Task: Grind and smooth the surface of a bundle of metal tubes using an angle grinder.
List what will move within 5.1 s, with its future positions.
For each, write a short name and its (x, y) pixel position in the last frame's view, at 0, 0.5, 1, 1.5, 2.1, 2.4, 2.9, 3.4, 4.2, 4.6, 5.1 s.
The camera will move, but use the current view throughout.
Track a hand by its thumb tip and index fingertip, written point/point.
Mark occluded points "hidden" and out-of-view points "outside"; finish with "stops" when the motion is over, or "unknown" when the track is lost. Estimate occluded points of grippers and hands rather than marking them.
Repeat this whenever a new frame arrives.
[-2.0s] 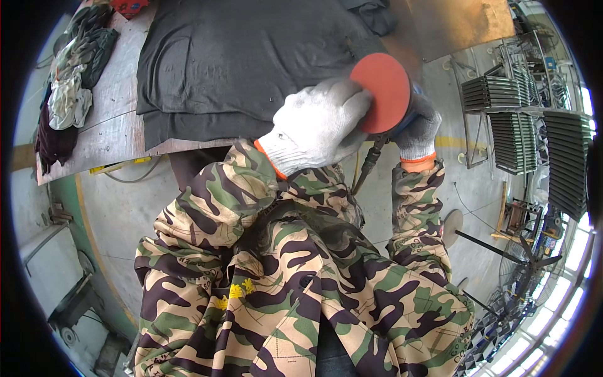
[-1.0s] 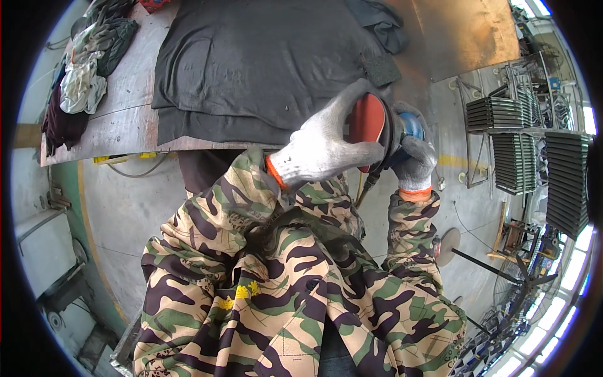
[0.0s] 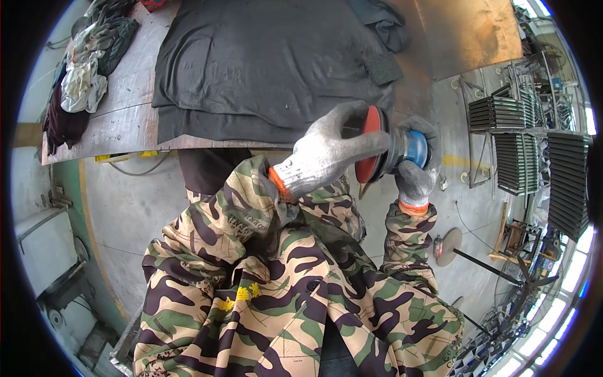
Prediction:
red sanding disc with white back: (369, 143) (377, 152) (379, 149) (375, 149) (365, 153) (367, 147) (379, 133) (376, 131) (333, 91) (352, 112) (341, 98)
blue pneumatic sander: (403, 148) (411, 153) (413, 151) (410, 152) (400, 151) (405, 147) (410, 142) (409, 139) (410, 137) (405, 120) (407, 115)
left hand: (382, 141)/(360, 115) (379, 171)/(366, 104) (372, 172)/(374, 107) (380, 183)/(378, 99) (389, 155)/(375, 109) (383, 141)/(372, 107) (381, 147)/(371, 152) (366, 142)/(359, 142) (312, 106)/(304, 111) (328, 120)/(325, 105) (318, 116)/(313, 108)
right hand: (399, 165)/(413, 124) (409, 176)/(421, 128) (411, 177)/(422, 126) (411, 172)/(418, 125) (399, 171)/(407, 125) (407, 167)/(409, 121) (415, 153)/(413, 115) (425, 147)/(413, 108) (438, 143)/(421, 117) (440, 126)/(422, 102) (435, 124)/(424, 95)

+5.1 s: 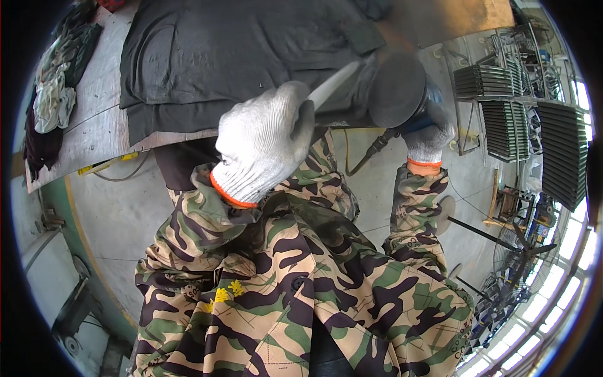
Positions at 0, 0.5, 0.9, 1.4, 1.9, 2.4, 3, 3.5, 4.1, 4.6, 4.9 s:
red sanding disc with white back: (330, 87) (374, 126) (380, 133) (366, 116) (332, 65) (361, 62) (385, 68) (397, 80) (398, 86) (402, 92) (401, 96)
blue pneumatic sander: (403, 96) (409, 91) (406, 96) (406, 97) (408, 96) (403, 96) (404, 99) (409, 107) (413, 112) (414, 117) (414, 119)
left hand: (306, 110)/(299, 100) (346, 163)/(357, 149) (358, 167)/(365, 155) (342, 133)/(347, 112) (306, 80)/(300, 73) (340, 79)/(335, 64) (355, 91)/(355, 72) (372, 118)/(381, 98) (377, 128)/(385, 109) (375, 133)/(386, 116) (372, 134)/(385, 118)
right hand: (434, 105)/(420, 73) (436, 103)/(424, 77) (432, 105)/(420, 84) (434, 106)/(421, 79) (437, 108)/(421, 78) (433, 109)/(417, 75) (432, 111)/(419, 76) (434, 112)/(418, 79) (436, 112)/(417, 79) (429, 112)/(420, 98) (426, 104)/(421, 107)

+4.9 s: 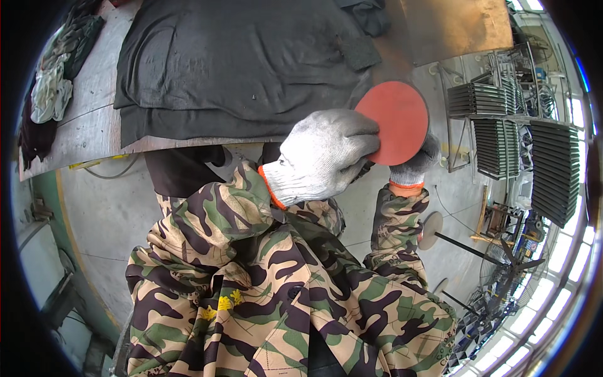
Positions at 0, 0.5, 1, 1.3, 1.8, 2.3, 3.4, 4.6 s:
red sanding disc with white back: (391, 123) (391, 130) (384, 123) (367, 77) (377, 104) (377, 100) (384, 124) (390, 129)
blue pneumatic sander: (402, 143) (400, 144) (394, 148) (392, 133) (392, 140) (392, 140) (399, 150) (396, 149)
left hand: (359, 160)/(373, 145) (350, 162)/(368, 145) (330, 143)/(353, 124) (306, 97)/(322, 73) (325, 126)/(345, 101) (327, 122)/(346, 94) (336, 157)/(357, 136) (337, 158)/(360, 143)

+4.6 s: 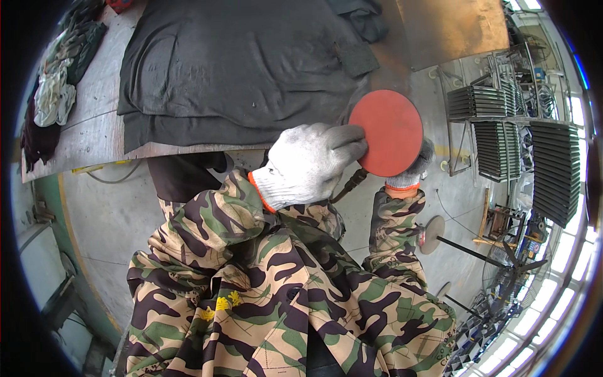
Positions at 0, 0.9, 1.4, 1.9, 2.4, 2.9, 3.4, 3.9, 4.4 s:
red sanding disc with white back: (385, 133) (353, 94) hidden hidden hidden hidden hidden hidden hidden
blue pneumatic sander: (394, 153) (382, 112) (422, 96) (402, 94) (419, 91) (406, 84) (413, 83) stops
left hand: (334, 163)/(356, 148) (346, 102)/(319, 70) (242, 93)/(234, 64) (217, 83)/(216, 63) outside outside outside outside outside
right hand: (410, 135)/(403, 134) (396, 115)/(385, 88) (438, 79)/(433, 70) (414, 81)/(419, 75) (424, 84)/(431, 79) (407, 71)/(419, 66) (415, 72)/(423, 64) (414, 73)/(422, 63) (409, 70)/(420, 61)

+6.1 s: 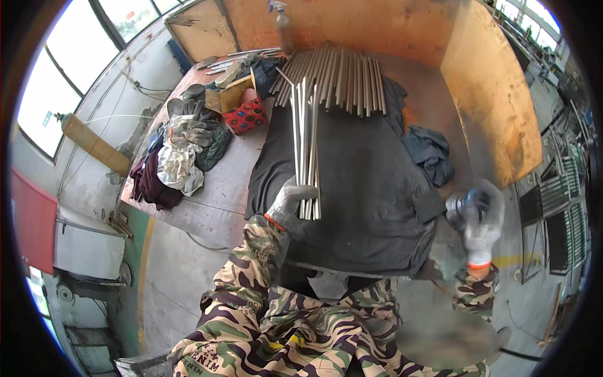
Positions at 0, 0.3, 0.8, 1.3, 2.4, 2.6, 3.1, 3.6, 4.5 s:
bundle of metal tubes: (306, 151) (369, 165) (377, 164) (360, 187) (341, 183) (340, 185) (343, 188) (345, 190) (349, 197)
left hand: (318, 206)/(316, 186) (332, 230)/(337, 206) (351, 207)/(341, 188) (299, 187)/(302, 178) (325, 180)/(311, 145) (322, 184)/(309, 148) (317, 213)/(306, 165) (314, 211)/(305, 163) (318, 212)/(311, 168)
right hand: (466, 204)/(479, 186) (367, 165)/(357, 146) (344, 181)/(346, 158) (377, 176)/(371, 173) (381, 192)/(391, 161) (379, 198)/(389, 166) (381, 217)/(384, 178) (394, 188)/(395, 165) (395, 169)/(392, 160)

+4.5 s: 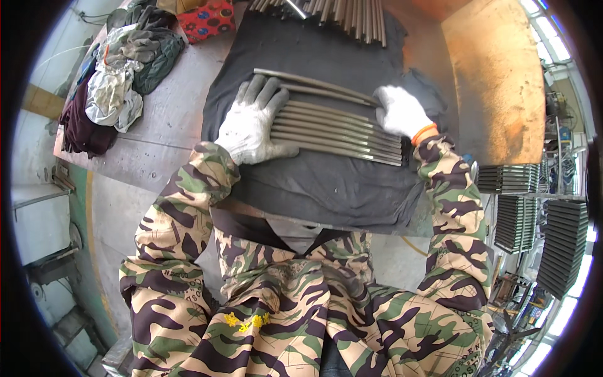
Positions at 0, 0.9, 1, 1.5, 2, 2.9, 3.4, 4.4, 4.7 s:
bundle of metal tubes: (330, 133) (323, 136) (323, 134) (308, 133) (315, 136) (322, 122) (315, 119) (321, 117) (321, 118)
single metal tube: (292, 5) (292, 5) (292, 5) outside (371, 13) hidden hidden hidden hidden
pair of metal tubes: (318, 87) (366, 1) outside outside hidden hidden hidden hidden hidden
left hand: (288, 146)/(285, 90) (291, 158)/(284, 99) (289, 156)/(281, 98) (294, 156)/(285, 100) (287, 157)/(276, 104) (279, 135)/(283, 83) (266, 129)/(264, 75) unknown
right hand: (381, 108)/(379, 97) (359, 38)/(367, 32) (353, 29)/(366, 24) (295, 22)/(299, 23) (358, 41)/(368, 42) (366, 136)/(381, 112) (357, 148)/(375, 113) (358, 155)/(373, 123) (359, 155)/(371, 121)

